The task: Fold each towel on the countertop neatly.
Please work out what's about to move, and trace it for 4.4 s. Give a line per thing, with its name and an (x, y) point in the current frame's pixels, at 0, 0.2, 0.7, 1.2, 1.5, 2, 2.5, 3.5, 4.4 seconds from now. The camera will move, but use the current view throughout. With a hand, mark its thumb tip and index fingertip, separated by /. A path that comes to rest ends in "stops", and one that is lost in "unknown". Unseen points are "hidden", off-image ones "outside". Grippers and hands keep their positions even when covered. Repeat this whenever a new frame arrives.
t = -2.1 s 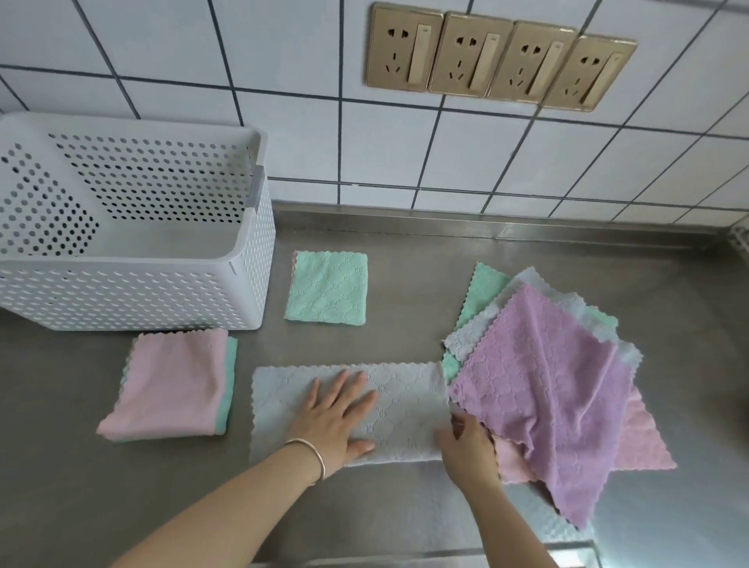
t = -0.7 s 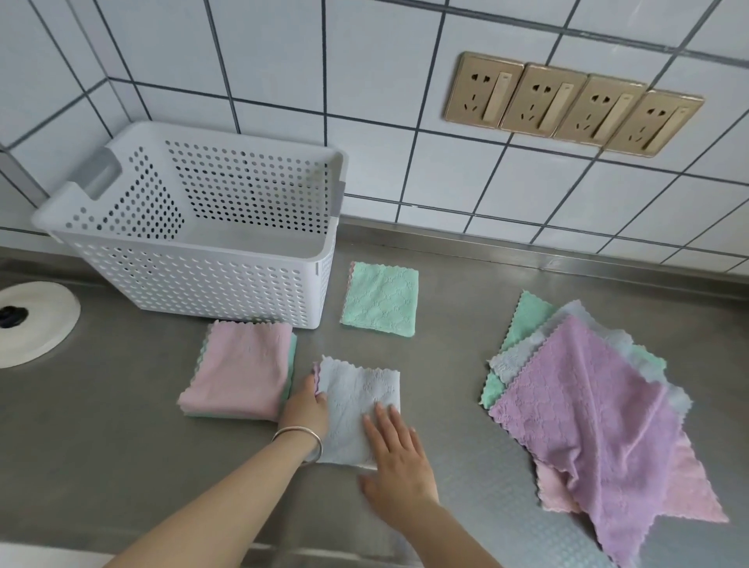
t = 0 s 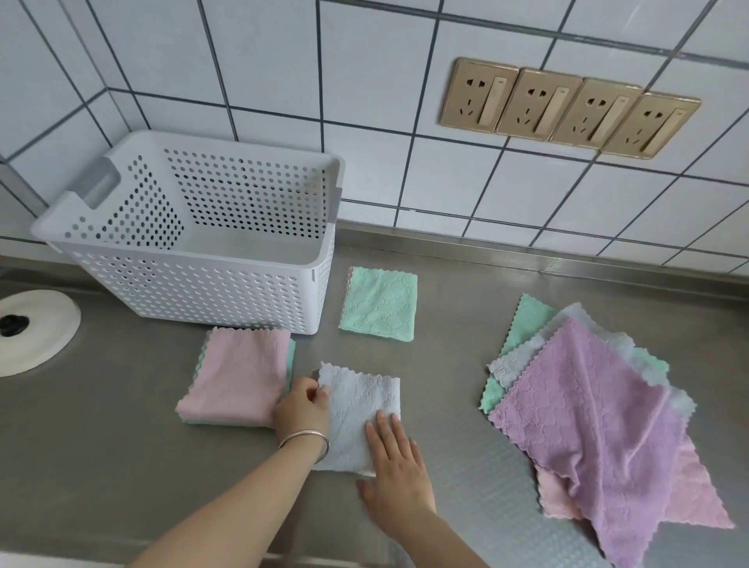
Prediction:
grey and purple towel: (357, 419) (358, 417) (358, 421) (380, 364) (389, 294) (385, 298) stops
grey and purple towel: (597, 425) (597, 425) (597, 425) (597, 425) (597, 425) (597, 425) (597, 425) (565, 422) (460, 337)
left hand: (322, 386)/(319, 397) (318, 384)/(322, 391) (341, 408)/(312, 396) (351, 346)/(334, 342) (358, 279)/(350, 278) (352, 289)/(357, 275) (375, 297)/(357, 272) (512, 429)/(513, 432) (426, 219)/(432, 239)
right hand: (357, 486)/(369, 433) (358, 488)/(370, 435) (382, 427)/(393, 408) (409, 371)/(417, 380) (414, 300)/(422, 305) (406, 304)/(419, 304) (407, 305)/(408, 282) (572, 476)/(553, 454) (644, 305)/(644, 312)

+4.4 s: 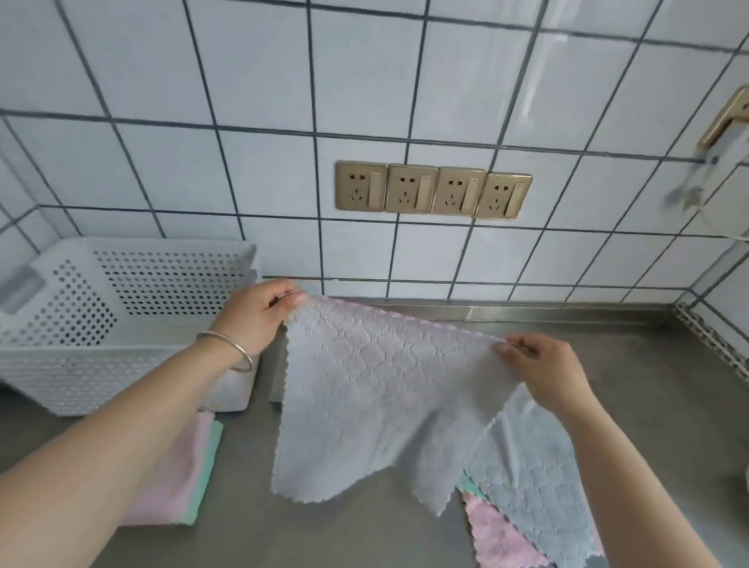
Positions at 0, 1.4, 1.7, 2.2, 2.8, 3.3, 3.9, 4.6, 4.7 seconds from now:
grey and purple towel: (380, 392) (340, 521) (338, 517) (337, 515) (332, 510) (298, 497) (293, 507) (296, 510) (298, 512)
left hand: (302, 292)/(303, 309) (242, 470)/(249, 480) (242, 459)/(245, 468) (247, 460)/(241, 457) (356, 532)/(353, 479) (334, 463)/(323, 498) (253, 492)/(247, 478) (255, 503)/(233, 510) (257, 501)/(243, 509)
right hand: (496, 341)/(496, 347) (411, 478)/(410, 492) (407, 462)/(410, 471) (409, 449)/(420, 457) (410, 533)/(419, 538) (321, 540)/(326, 521) outside/(299, 506) (322, 520)/(337, 489) (319, 519)/(320, 521)

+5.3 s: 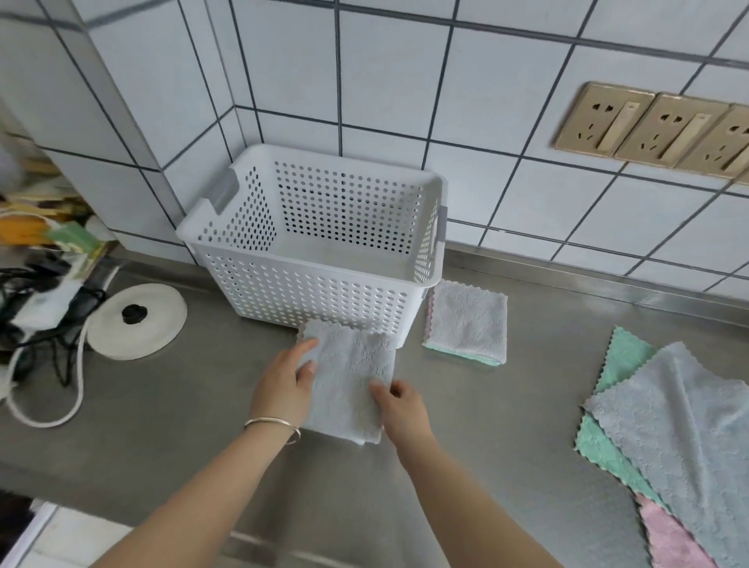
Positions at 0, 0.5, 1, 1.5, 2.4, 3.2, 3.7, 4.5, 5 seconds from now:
grey and purple towel: (345, 381) (335, 381) (327, 382) stops
grey and purple towel: (685, 445) (685, 445) (685, 445) (685, 445) (708, 441) (564, 335) (480, 474) stops
left hand: (309, 364)/(317, 339) (325, 378)/(318, 356) (326, 383)/(320, 346) (544, 431)/(544, 421) (682, 400)/(675, 407) (518, 246)/(531, 249) (388, 480)/(388, 500) (417, 390)/(412, 398) (414, 385)/(407, 391)
right hand: (371, 381)/(372, 392) (341, 394)/(351, 373) (346, 392)/(357, 350) (630, 479)/(640, 463) outside outside/(739, 359) (603, 560)/(594, 564) (597, 473)/(587, 477) (589, 459)/(599, 490)

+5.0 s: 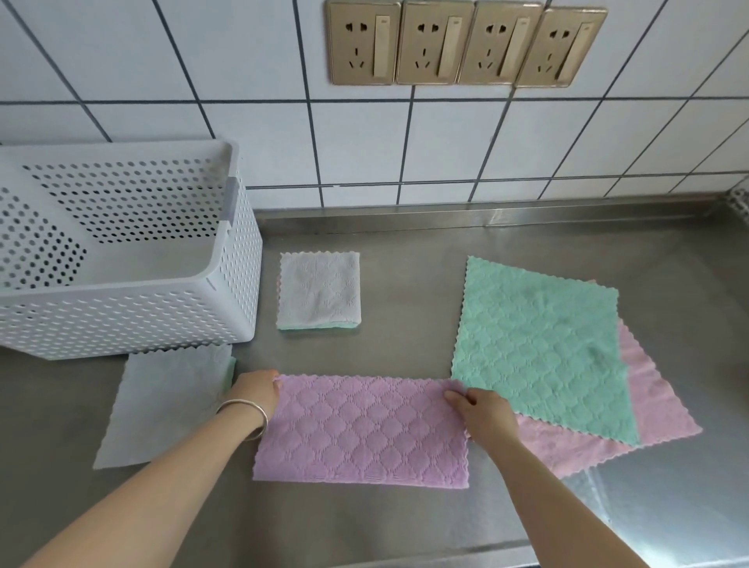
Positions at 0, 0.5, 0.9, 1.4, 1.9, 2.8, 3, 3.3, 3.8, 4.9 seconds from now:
grey and purple towel: (364, 430) (358, 430) (353, 430) (327, 420) (317, 427) (326, 301) (326, 277) (323, 286) (317, 284) (317, 284)
green and pink towel: (542, 344) (542, 344) (542, 344) (542, 344) (542, 344) (542, 344) (542, 344) (542, 344) (542, 344) (570, 336)
left hand: (272, 374)/(273, 381) (369, 467)/(367, 424) (408, 438)/(386, 395) (304, 402)/(311, 419) (282, 420)/(271, 420) (293, 293)/(268, 261) (294, 277)/(287, 246) (299, 295)/(286, 264) (360, 322)/(359, 283) (480, 363)/(483, 370)
right hand: (449, 390)/(460, 415) (447, 445)/(462, 441) (427, 465)/(431, 454) (319, 499)/(318, 427) (316, 503)/(321, 440) (361, 296)/(364, 309) (353, 267)/(355, 277) (354, 275)/(361, 279) (422, 339)/(424, 322) (530, 417)/(535, 405)

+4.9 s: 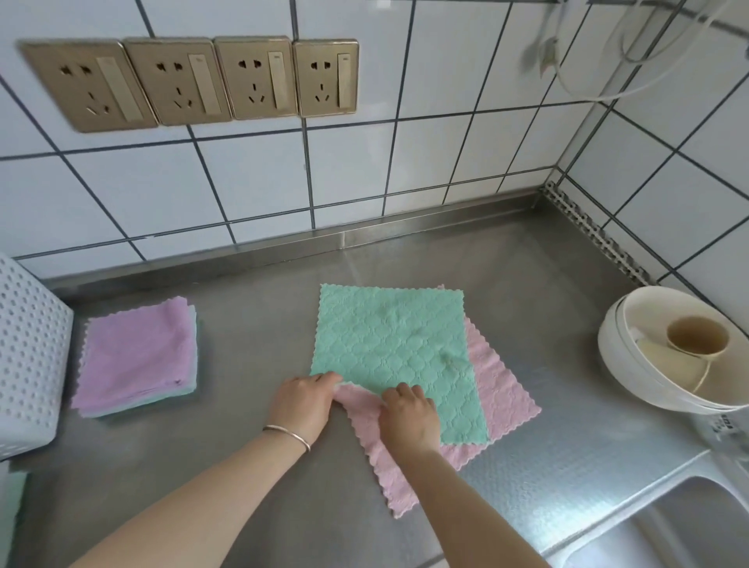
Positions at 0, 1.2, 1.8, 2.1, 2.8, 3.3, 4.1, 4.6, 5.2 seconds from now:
green and pink towel: (400, 354) (201, 378) outside (214, 553) (230, 513) (222, 513) (185, 524) (139, 541) (159, 535)
left hand: (323, 401)/(329, 406) outside outside outside (76, 498)/(88, 505) (107, 519)/(96, 497) (225, 479)/(218, 448) (87, 524)/(111, 506) (87, 531)/(83, 540)
right hand: (389, 440)/(388, 429) (297, 307)/(302, 328) outside (312, 522)/(321, 544) (302, 440)/(305, 442) (308, 424)/(323, 426) (272, 509)/(271, 502) outside/(138, 544) outside/(178, 527)

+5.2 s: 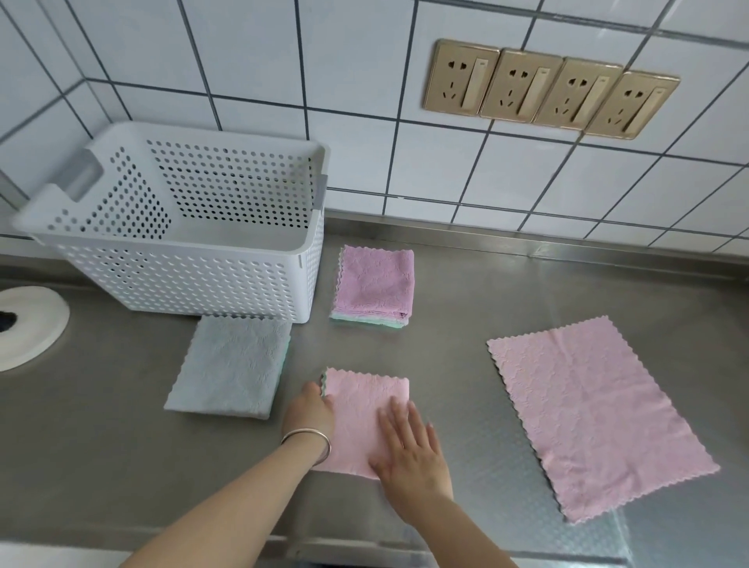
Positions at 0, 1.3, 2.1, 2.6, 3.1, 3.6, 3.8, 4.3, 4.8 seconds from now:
green and pink towel: (363, 423) (239, 363) stops
green and pink towel: (599, 412) (599, 412) (599, 412) (599, 412) (587, 398) (580, 392) (541, 379) (463, 316) (420, 454)
left hand: (324, 395)/(315, 401) (195, 355)/(191, 317) (224, 364)/(210, 339) (431, 389)/(443, 370) (517, 454)/(539, 443) (534, 358)/(521, 362) (481, 335)/(476, 339) (393, 297)/(386, 299) (331, 480)/(328, 496)
right hand: (369, 467)/(379, 424) (269, 364)/(267, 367) (237, 369)/(241, 332) (503, 442)/(501, 423) (558, 479)/(549, 466) (671, 438)/(667, 441) (655, 374)/(652, 386) (598, 304)/(574, 326) (517, 501)/(512, 512)

